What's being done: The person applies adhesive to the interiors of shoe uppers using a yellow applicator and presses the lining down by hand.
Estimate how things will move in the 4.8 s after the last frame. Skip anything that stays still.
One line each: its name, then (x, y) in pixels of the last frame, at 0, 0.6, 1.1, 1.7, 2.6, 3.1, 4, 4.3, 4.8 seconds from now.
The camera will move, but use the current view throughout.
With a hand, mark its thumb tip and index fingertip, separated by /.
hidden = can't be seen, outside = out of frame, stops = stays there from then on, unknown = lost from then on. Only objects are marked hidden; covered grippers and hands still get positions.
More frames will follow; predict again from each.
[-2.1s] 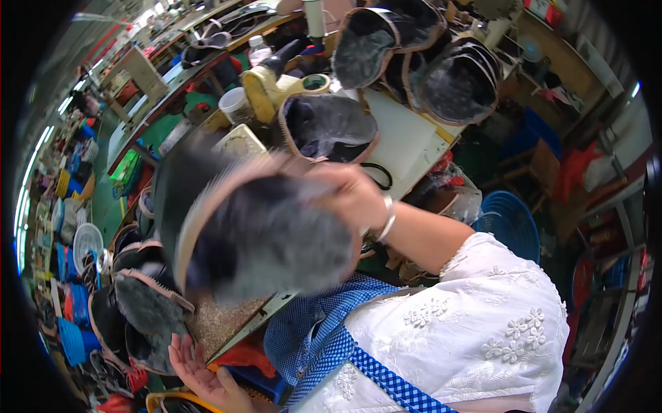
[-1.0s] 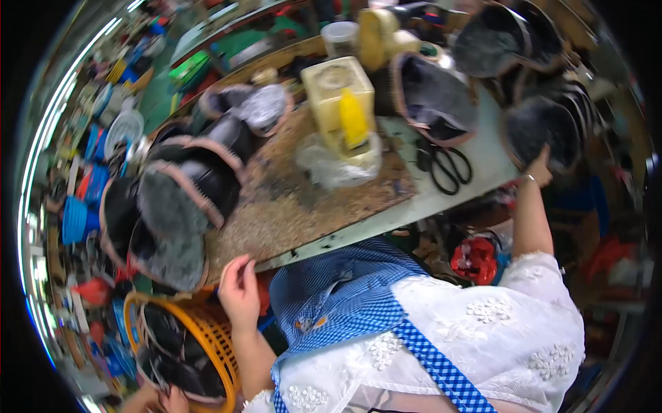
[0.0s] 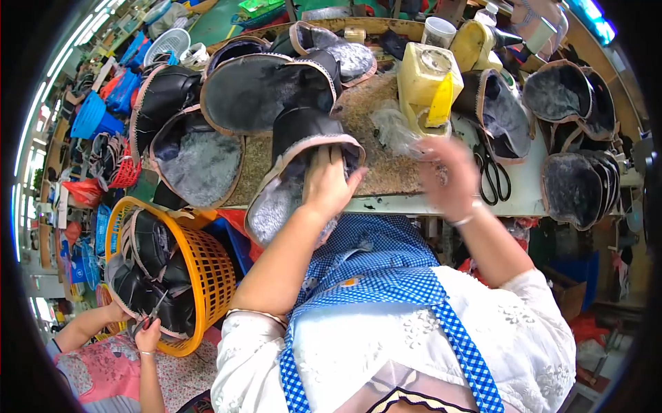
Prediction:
yellow glue applicator: (441, 101) (441, 101) (441, 101) (441, 101) (328, 171) (471, 122) (472, 108) (497, 107) (455, 143)
black fur-lined shoe upper: (302, 176) (284, 172) (280, 173) (294, 167) (298, 167) (281, 166) (288, 138) (289, 145) (288, 151)
left hand: (359, 167)/(340, 146) (309, 212)/(309, 186) (313, 210)/(312, 188) (327, 152)/(329, 142) (324, 121)/(326, 110) (320, 182)/(319, 164) (299, 199)/(295, 169) (284, 178)/(272, 166) (272, 172)/(264, 176)
right hand: (424, 167)/(424, 154) (339, 161)/(322, 147) (328, 158)/(323, 148) (439, 112)/(473, 78) (336, 173)/(329, 164) (469, 123)/(472, 125) (470, 111)/(472, 110) (491, 109)/(491, 108) (458, 156)/(459, 134)

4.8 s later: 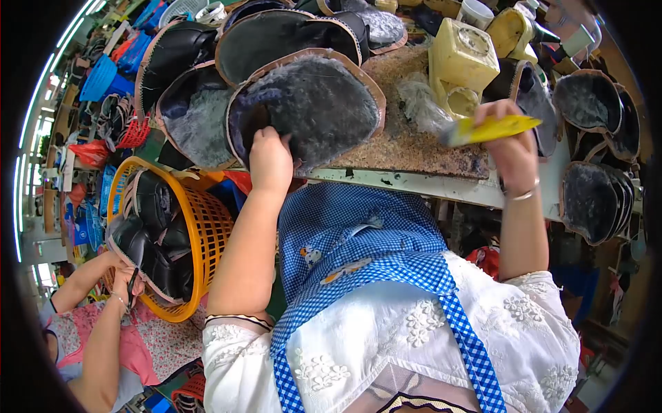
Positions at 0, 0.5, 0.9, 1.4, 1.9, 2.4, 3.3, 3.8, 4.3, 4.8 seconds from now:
yellow glue applicator: (490, 129) (322, 181) (438, 147) (437, 141) (363, 152) (477, 87) (469, 81) stops
black fur-lined shoe upper: (305, 114) (299, 116) (307, 106) (315, 95) (313, 99) (313, 102) (301, 129) (318, 152) (296, 178) (299, 157)
left hand: (286, 134)/(277, 138) (280, 134)/(276, 140) (341, 157)/(317, 121) (334, 139)/(335, 133) (320, 118)/(319, 117) (342, 175)/(341, 143) (291, 183)/(292, 156) (262, 177)/(256, 167) (261, 163)/(253, 141) (266, 133)/(261, 112)
right hand: (492, 143)/(497, 120) (318, 193)/(319, 173) (439, 140)/(443, 139) (432, 142)/(440, 139) (355, 151)/(361, 136) (467, 82)/(484, 81) (352, 177)/(325, 143) (362, 150)/(361, 130) (337, 181)/(319, 144) (361, 174)/(344, 150)

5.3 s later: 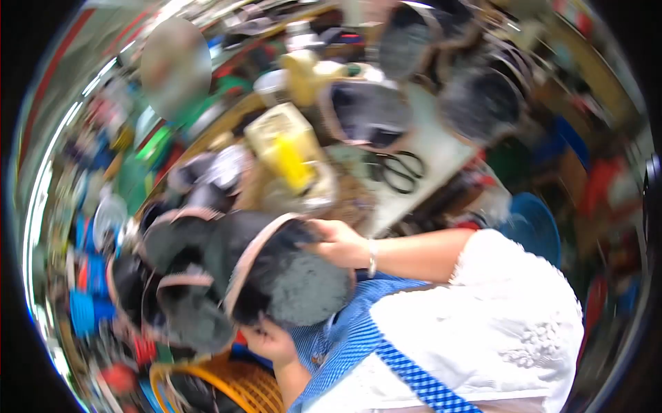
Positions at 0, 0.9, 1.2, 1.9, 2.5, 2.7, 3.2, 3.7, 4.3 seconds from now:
yellow glue applicator: (293, 163) (293, 163) (293, 163) (293, 163) (293, 163) (293, 163) (293, 163) (327, 135) (278, 249)
black fur-lined shoe upper: (284, 271) (473, 88) (468, 93) (470, 98) stops
black fur-lined shoe upper: (194, 310) (194, 310) (194, 310) (209, 295) (242, 284) (245, 276) (242, 282) (251, 279) (250, 283)
left hand: (261, 317)/(251, 311) (301, 295)/(297, 286) (300, 297)/(293, 290) (246, 296)/(239, 298) (275, 298)/(272, 285) (276, 292)/(268, 279) (257, 265)/(257, 258) (247, 250)/(245, 245) (258, 264)/(258, 254)
right hand: (304, 246)/(297, 233) (479, 95)/(496, 95) (478, 99)/(492, 111) (439, 124)/(453, 113) (270, 257)/(255, 252) (259, 248)/(254, 243) (294, 168)/(302, 134) (325, 149)/(325, 146) (282, 249)/(275, 246)

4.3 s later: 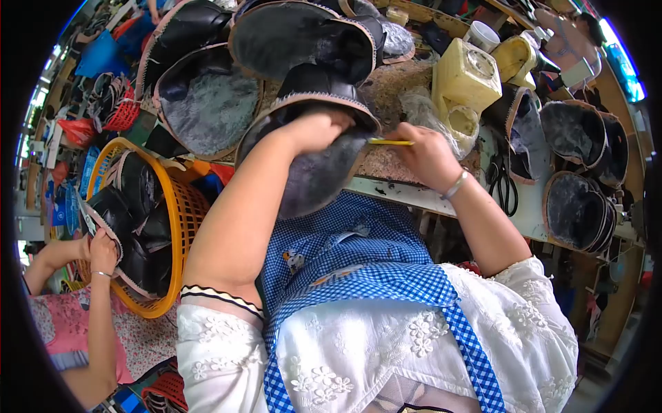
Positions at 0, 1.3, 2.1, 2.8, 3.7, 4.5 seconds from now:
yellow glue applicator: (391, 142) (493, 144) (340, 158) (511, 153) hidden (451, 99)
black fur-lined shoe upper: (307, 139) (308, 112) (312, 106) (317, 87) (432, 138) (549, 122)
left hand: (348, 133)/(352, 123) (299, 140)/(295, 115) (280, 113)/(277, 111) (261, 122)/(231, 114) (259, 178)/(251, 161) (288, 185)/(284, 171)
right hand: (402, 147)/(400, 138) (496, 144)/(493, 139) (330, 173)/(333, 147) (520, 141)/(514, 140) (537, 154)/(536, 140) (534, 156)/(555, 142)

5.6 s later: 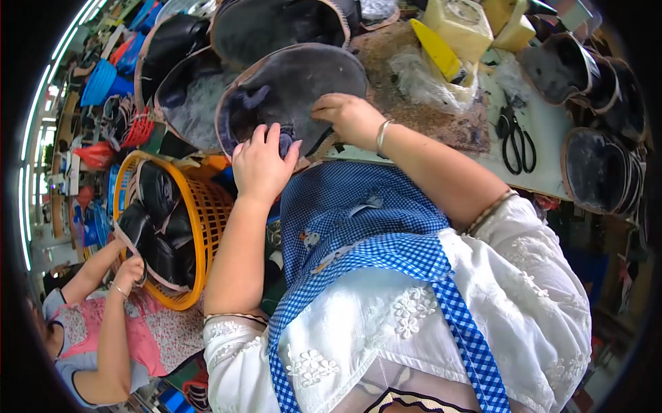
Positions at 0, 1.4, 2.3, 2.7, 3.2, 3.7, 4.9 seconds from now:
yellow glue applicator: (439, 52) (469, 81) (473, 58) stops
black fur-lined shoe upper: (290, 105) (296, 99) (298, 105) (297, 104) (296, 87) (303, 107) (305, 104)
left hand: (289, 149)/(275, 128) (302, 116)/(299, 120) (307, 157)/(312, 137) (295, 155)/(279, 130) (269, 130)/(268, 118) (273, 130)/(269, 120) (300, 120)/(293, 122)
right hand: (333, 129)/(315, 116) (464, 83)/(461, 78) (451, 56)/(468, 49) (325, 152)/(312, 126) (310, 121)/(310, 116) (324, 134)/(316, 132) (482, 56)/(502, 48)

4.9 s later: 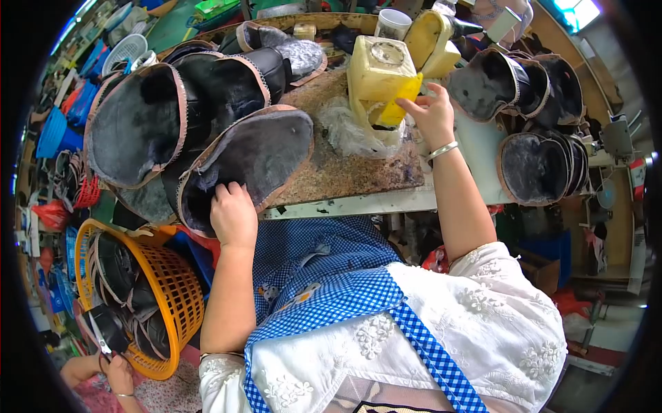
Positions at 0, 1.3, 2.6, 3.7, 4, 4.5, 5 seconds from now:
yellow glue applicator: (400, 101) (359, 163) (427, 108) (433, 126) (345, 188) (414, 126) (385, 81)
black fur-lined shoe upper: (244, 167) (241, 176) (267, 189) (287, 192) stops
left hand: (242, 189)/(235, 191) (234, 227)/(224, 214) (267, 185)/(280, 161) (318, 180)/(321, 169) (326, 165)/(326, 152) (323, 192)/(327, 183) (329, 237)/(324, 181)
right hand: (406, 98)/(426, 84) (350, 169)/(351, 157) (424, 98)/(423, 103) (426, 113)/(432, 116) (334, 196)/(344, 184) (409, 115)/(415, 112) (380, 84)/(408, 61)

